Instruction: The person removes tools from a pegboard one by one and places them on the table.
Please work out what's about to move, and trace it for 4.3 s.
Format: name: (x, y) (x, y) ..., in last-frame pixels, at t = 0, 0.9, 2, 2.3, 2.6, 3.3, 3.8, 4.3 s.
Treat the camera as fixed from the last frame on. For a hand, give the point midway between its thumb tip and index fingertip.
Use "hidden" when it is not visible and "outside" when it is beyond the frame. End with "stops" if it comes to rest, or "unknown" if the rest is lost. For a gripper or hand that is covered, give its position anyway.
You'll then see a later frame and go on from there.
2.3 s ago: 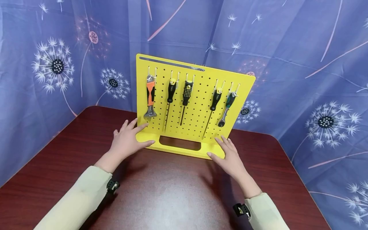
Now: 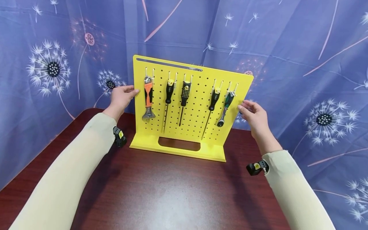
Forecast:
right hand: (243, 103) (234, 102) (230, 102) (230, 103) (230, 103) stops

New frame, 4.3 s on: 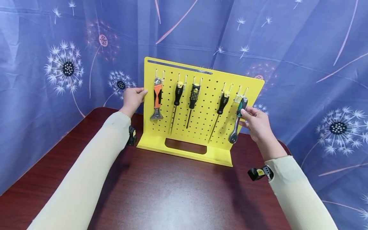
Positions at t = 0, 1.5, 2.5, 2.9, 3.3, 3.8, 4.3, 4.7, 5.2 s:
green-handled ratchet wrench: (239, 118) (252, 147) (249, 164) (247, 166) (245, 168) stops
right hand: (242, 109) (254, 135) (252, 153) (250, 156) (248, 157) (247, 158) stops

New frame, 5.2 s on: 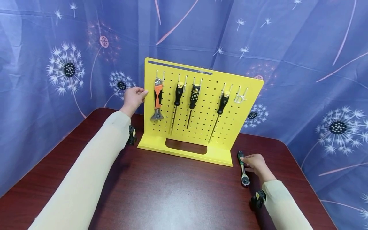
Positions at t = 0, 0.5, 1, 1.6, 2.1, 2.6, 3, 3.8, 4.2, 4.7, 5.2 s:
right hand: (245, 159) (245, 158) (246, 159) (252, 152) (261, 129) (249, 118) (238, 114) (228, 108) (224, 107) stops

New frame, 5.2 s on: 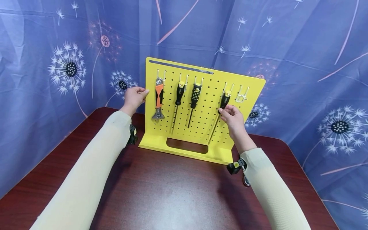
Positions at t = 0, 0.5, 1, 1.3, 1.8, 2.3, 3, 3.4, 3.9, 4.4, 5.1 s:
long black flathead screwdriver: (220, 114) (221, 116) (221, 119) (221, 120) (223, 121) (223, 122) (226, 130) (228, 139) (239, 146) (253, 150) (261, 155)
right hand: (224, 108) (225, 110) (226, 112) (226, 113) (226, 112) (227, 113) (230, 121) (232, 130) (243, 136) (255, 139) (261, 143)

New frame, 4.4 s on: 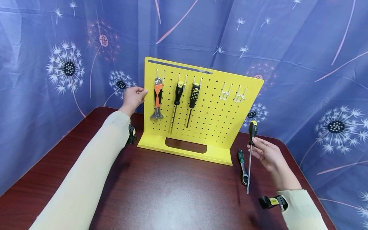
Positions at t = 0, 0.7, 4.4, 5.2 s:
long black flathead screwdriver: (251, 149) (258, 155) hidden hidden
right hand: (254, 139) (260, 143) unknown

